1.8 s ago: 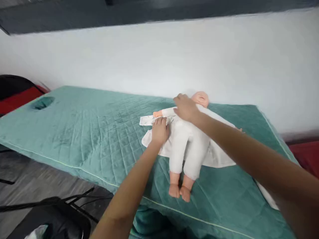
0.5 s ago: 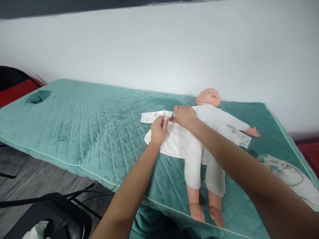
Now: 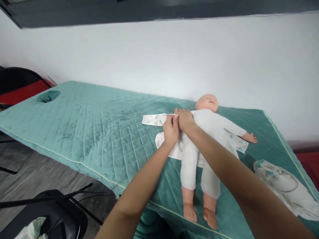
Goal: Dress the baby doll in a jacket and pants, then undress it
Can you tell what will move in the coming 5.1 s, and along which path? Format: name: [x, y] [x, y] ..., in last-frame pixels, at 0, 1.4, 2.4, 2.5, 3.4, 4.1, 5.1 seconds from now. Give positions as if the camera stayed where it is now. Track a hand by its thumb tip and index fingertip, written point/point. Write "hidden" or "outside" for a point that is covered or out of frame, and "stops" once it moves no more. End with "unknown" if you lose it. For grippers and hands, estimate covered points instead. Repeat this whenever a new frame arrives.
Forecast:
baby doll with white cloth body: [204, 133] [188, 132] [185, 132] [185, 133] [178, 131] stops
white printed baby jacket: [182, 136] [196, 137] [182, 124] [181, 126] [193, 133] [200, 137] [210, 136]
left hand: [175, 116]/[177, 119] [190, 109]/[190, 111] [170, 140]/[167, 129] [174, 145]/[176, 136] [219, 126]/[223, 125] [213, 121]/[219, 118] [214, 123]/[214, 122]
right hand: [177, 116]/[177, 114] [203, 128]/[203, 117] [200, 129]/[202, 118] [200, 129]/[202, 118] [203, 133]/[196, 122] [222, 133]/[226, 136] [268, 115]/[247, 118]

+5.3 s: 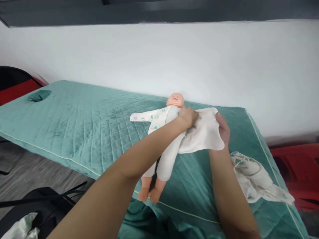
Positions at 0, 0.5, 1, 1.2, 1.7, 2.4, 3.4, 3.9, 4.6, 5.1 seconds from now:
baby doll with white cloth body: [167, 129] [168, 135] [168, 135] [168, 135] [168, 135] [168, 135] [168, 135] [171, 133] [176, 129] [177, 129]
white printed baby jacket: [189, 130] [169, 129] [169, 130] [171, 129] [166, 130] [170, 129] [169, 131] [171, 128] [176, 123] [178, 123]
left hand: [192, 120]/[194, 117] [151, 125]/[155, 123] [150, 135]/[153, 133] [150, 135]/[153, 133] [150, 134]/[153, 133] [149, 150]/[153, 140] [143, 142]/[147, 139] [159, 117]/[163, 118] [142, 108]/[147, 108] [136, 111]/[137, 109]
right hand: [215, 113]/[203, 112] [170, 130]/[170, 121] [176, 113]/[181, 117] [175, 109]/[177, 112] [182, 146]/[182, 138] [189, 157]/[192, 155] [196, 155]/[197, 148] [188, 122]/[186, 120] [203, 120]/[204, 119] unknown

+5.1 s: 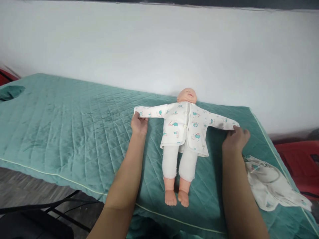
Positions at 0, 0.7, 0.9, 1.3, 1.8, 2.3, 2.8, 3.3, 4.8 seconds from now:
white printed baby jacket: [185, 125] [180, 124] [181, 126] [184, 127] [188, 138] [191, 136] [198, 186] stops
white printed baby pants: [273, 184] [273, 184] [273, 184] [273, 184] [273, 184] [273, 184] [249, 182] [205, 196] hidden
left hand: [137, 112]/[138, 110] [181, 146]/[183, 136] [177, 147]/[181, 139] [169, 137]/[171, 136] [143, 134]/[140, 133] [154, 137]/[155, 135] [183, 163]/[186, 155] [186, 188]/[195, 184] unknown

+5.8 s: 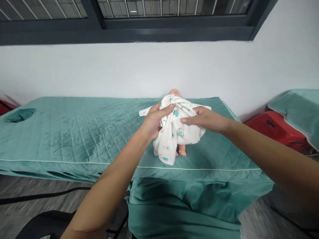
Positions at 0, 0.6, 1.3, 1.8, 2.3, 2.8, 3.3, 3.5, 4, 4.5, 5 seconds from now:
white printed baby pants: [175, 126] [176, 127] [177, 130] [179, 141] [179, 157] [178, 158] [180, 150] [179, 143] [175, 134] [167, 136] [169, 134]
left hand: [175, 105]/[176, 106] [177, 116]/[178, 110] [177, 113]/[179, 111] [186, 130]/[185, 127] [184, 148]/[182, 146] [184, 150]/[183, 149] [183, 147]/[187, 137] [182, 138]/[184, 129] [174, 124]/[176, 120] [166, 128]/[166, 124] [167, 129]/[169, 128]
right hand: [184, 119]/[180, 122] [182, 127]/[177, 129] [182, 124]/[174, 121] [188, 131]/[182, 125] [185, 149]/[182, 145] [186, 148]/[186, 147] [193, 143]/[193, 141] [192, 135]/[193, 133] [188, 127]/[189, 125] [166, 130]/[169, 129] [169, 127]/[170, 126]

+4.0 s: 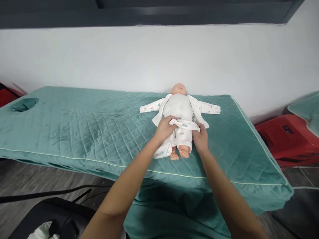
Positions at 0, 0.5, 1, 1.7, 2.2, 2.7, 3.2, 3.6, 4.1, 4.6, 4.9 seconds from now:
white printed baby pants: [177, 137] [169, 141] [171, 140] [170, 141] [172, 138] [172, 139] [171, 142] [172, 141] [172, 141] [171, 143] [173, 145]
left hand: [176, 126]/[179, 121] [167, 130]/[167, 125] [168, 132]/[171, 129] [169, 133]/[172, 130] [167, 134]/[170, 126] [170, 135]/[170, 129] [168, 132]/[170, 130] [170, 141]/[173, 136] [170, 135]/[172, 131] [166, 133]/[169, 132] [171, 137]/[172, 136]
right hand: [192, 129]/[193, 127] [167, 132]/[171, 131] [170, 129]/[171, 128] [169, 123]/[170, 125] [171, 128]/[168, 125] [169, 129]/[166, 129] [171, 132]/[168, 130] [172, 130]/[171, 129] [170, 130]/[169, 130] [169, 138]/[165, 131] [172, 137]/[171, 134]

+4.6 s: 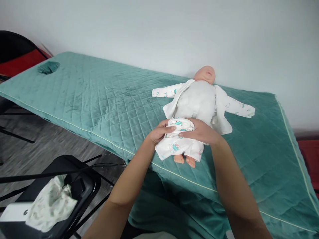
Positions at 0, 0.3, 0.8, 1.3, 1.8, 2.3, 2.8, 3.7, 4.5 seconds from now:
white printed baby pants: [179, 141] [182, 144] [191, 153] [185, 159] [186, 155] [183, 147] [182, 139] [186, 136] [187, 138]
left hand: [177, 129]/[180, 127] [181, 135]/[182, 134] [189, 154]/[189, 151] [176, 167]/[174, 161] [174, 153]/[175, 150] [169, 129]/[171, 128] [174, 119]/[176, 117] [169, 132]/[171, 137] [164, 116]/[165, 117]
right hand: [179, 135]/[175, 125] [182, 134]/[182, 130] [185, 136]/[183, 135] [187, 142]/[188, 141] [184, 141]/[186, 139] [185, 142]/[183, 135] [185, 133]/[186, 130] [188, 127]/[185, 120] [194, 123]/[190, 125]

